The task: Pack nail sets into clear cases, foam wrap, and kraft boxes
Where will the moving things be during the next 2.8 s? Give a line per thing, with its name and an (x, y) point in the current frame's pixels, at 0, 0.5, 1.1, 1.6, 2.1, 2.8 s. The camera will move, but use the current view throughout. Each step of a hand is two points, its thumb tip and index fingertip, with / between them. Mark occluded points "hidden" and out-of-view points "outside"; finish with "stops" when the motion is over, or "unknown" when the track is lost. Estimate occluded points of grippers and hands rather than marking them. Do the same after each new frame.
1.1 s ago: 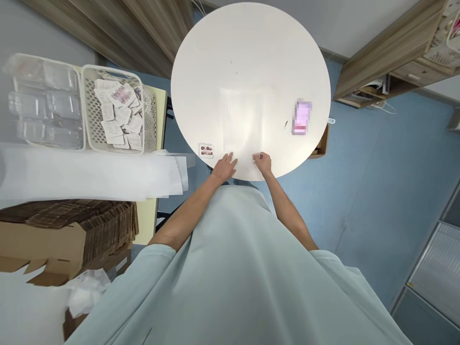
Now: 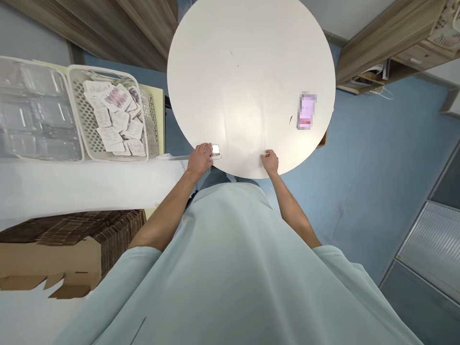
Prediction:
white foam wrap sheet: (244, 125) (244, 125) (241, 122) (231, 118) stops
clear case with dark red nail set: (214, 150) (240, 150) (240, 152) (233, 155) (238, 153) (238, 153)
left hand: (211, 159)/(212, 144) (234, 158)/(237, 144) (236, 160)/(238, 145) (231, 153)/(231, 156) (229, 154)/(230, 156) (234, 153)/(236, 147)
right hand: (263, 155)/(263, 152) (265, 156)/(262, 157) (247, 156)/(245, 157) (232, 159)/(231, 162) (243, 153)/(246, 151) (242, 153)/(243, 154)

